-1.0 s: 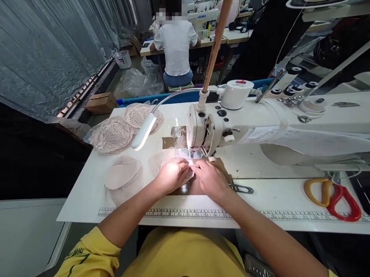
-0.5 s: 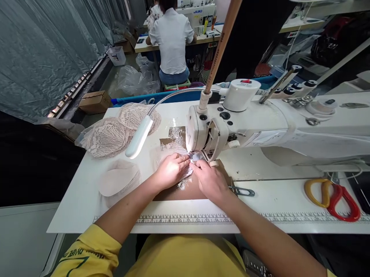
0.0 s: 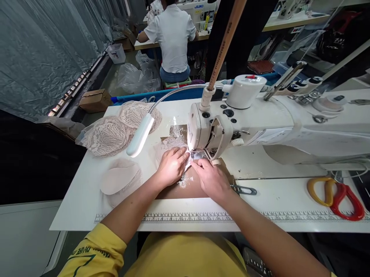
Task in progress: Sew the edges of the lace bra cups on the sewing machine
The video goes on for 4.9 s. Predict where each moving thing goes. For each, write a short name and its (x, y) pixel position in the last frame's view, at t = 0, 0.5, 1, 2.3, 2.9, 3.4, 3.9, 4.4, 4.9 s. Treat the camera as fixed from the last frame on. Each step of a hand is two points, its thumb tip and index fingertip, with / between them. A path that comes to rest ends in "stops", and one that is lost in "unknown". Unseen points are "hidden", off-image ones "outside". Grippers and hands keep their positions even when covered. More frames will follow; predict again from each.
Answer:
pale pink lace bra cup with pad: (171, 154) (181, 188) (186, 190) (176, 178) (176, 176) (175, 176) (175, 175) (175, 164) (170, 155)
left hand: (186, 162)/(189, 154) (178, 190)/(191, 190) (189, 181)/(194, 170) (185, 177)/(185, 180) (185, 183)/(194, 180) (187, 183)/(196, 179) (184, 181)/(193, 172) (182, 172)/(192, 163) (183, 167)/(192, 162)
right hand: (202, 170)/(191, 162) (205, 171)/(193, 167) (202, 171)/(195, 168) (209, 177)/(199, 174) (210, 189)/(197, 185) (211, 186)/(198, 179) (210, 185)/(198, 180) (205, 177)/(198, 178) (203, 170)/(194, 165)

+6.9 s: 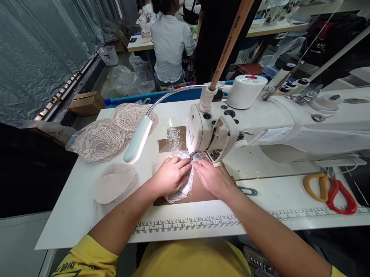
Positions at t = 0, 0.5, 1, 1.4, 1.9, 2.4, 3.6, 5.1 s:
pale pink lace bra cup with pad: (175, 176) (177, 171) (175, 170) (176, 171) (176, 171) (174, 170) (173, 166) (172, 156)
left hand: (188, 175)/(192, 164) (174, 160)/(173, 155) (169, 160)/(170, 158) (176, 169)/(179, 163) (176, 171)/(175, 166) (165, 160)/(164, 152) (189, 174)/(193, 166) (186, 173)/(187, 168)
right hand: (200, 169)/(193, 165) (197, 175)/(191, 173) (193, 186)/(190, 185) (201, 175)/(195, 177) (205, 173)/(194, 174) (194, 184)/(189, 183) (200, 170)/(193, 166) (201, 168)/(193, 163)

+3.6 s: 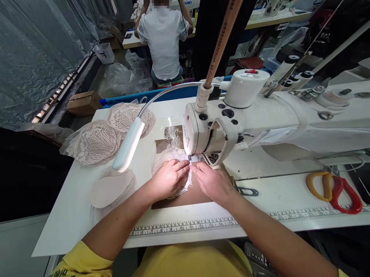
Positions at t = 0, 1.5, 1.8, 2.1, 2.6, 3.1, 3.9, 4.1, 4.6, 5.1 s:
pale pink lace bra cup with pad: (171, 168) (169, 157) (170, 159) (171, 159) (169, 158) (169, 157) (169, 158) (168, 158) (168, 156) (167, 154)
left hand: (187, 176)/(192, 167) (184, 175)/(185, 169) (180, 182)/(182, 180) (183, 185)/(192, 183) (184, 178)/(189, 169) (186, 177)/(190, 168) (185, 177)/(190, 170) (185, 179)/(190, 174) (185, 179)/(191, 173) (185, 177)/(191, 171)

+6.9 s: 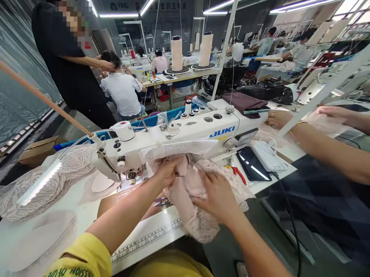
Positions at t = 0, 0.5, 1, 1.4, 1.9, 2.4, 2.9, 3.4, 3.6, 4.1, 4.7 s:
pale pink lace bra cup with pad: (102, 183) (102, 183) (102, 183) (102, 183) (102, 183) (102, 183) (109, 178) (106, 182) stops
pale pink lace bra cup with pad: (39, 246) (39, 246) (39, 246) (39, 246) (39, 246) (39, 246) (39, 246) (39, 246) (47, 247) outside (124, 213)
bundle of pink lace garments: (199, 194) (192, 187) (193, 186) (196, 184) (191, 183) stops
small black thread snips: (162, 203) (162, 203) (162, 203) (161, 197) (143, 214) (151, 200) hidden hidden hidden (146, 211) hidden
right hand: (194, 194)/(201, 170) (194, 183)/(189, 169) (194, 183)/(192, 169) (174, 194)/(165, 188) (157, 212)/(150, 205) (154, 205)/(156, 197) (152, 202)/(152, 192) (162, 200)/(155, 194) (159, 205)/(152, 195) (145, 208)/(141, 201) (134, 200)/(136, 204)

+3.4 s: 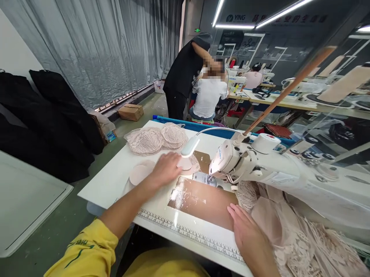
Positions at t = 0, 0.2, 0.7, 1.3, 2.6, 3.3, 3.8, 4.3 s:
pale pink lace bra cup with pad: (140, 175) (143, 181) (173, 239) (197, 201) (199, 202) (195, 194) (193, 193) (193, 192)
left hand: (181, 166)/(180, 159) (143, 167)/(137, 166) (182, 204)/(186, 195) (199, 177)/(199, 180) (207, 193)/(209, 184) (207, 197)/(207, 191) (205, 190)/(208, 188) (202, 191)/(210, 190)
right hand: (237, 221)/(227, 207) (236, 224)/(229, 208) (236, 220)/(228, 209) (215, 199)/(211, 203) (215, 195)/(211, 186) (219, 193)/(212, 189) (218, 195)/(209, 187) (218, 193)/(210, 186)

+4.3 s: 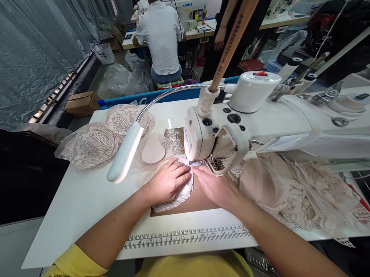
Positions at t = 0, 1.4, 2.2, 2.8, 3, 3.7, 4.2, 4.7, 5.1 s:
pale pink lace bra cup with pad: (175, 185) (172, 170) (172, 166) (172, 167) (172, 165) (172, 164) (170, 160) (169, 157) (177, 177)
left hand: (184, 182)/(193, 176) (185, 173)/(191, 163) (186, 180)/(193, 172) (188, 180)/(192, 168) (188, 183)/(193, 170) (187, 181)/(193, 172) (185, 175)/(192, 171) (183, 171)/(189, 165) (182, 180)/(179, 175)
right hand: (202, 176)/(192, 169) (200, 176)/(188, 169) (202, 177)/(190, 171) (203, 176)/(191, 171) (202, 178)/(192, 173) (203, 186)/(194, 185) (201, 177)/(192, 173) (203, 176)/(192, 171) (204, 175)/(195, 169)

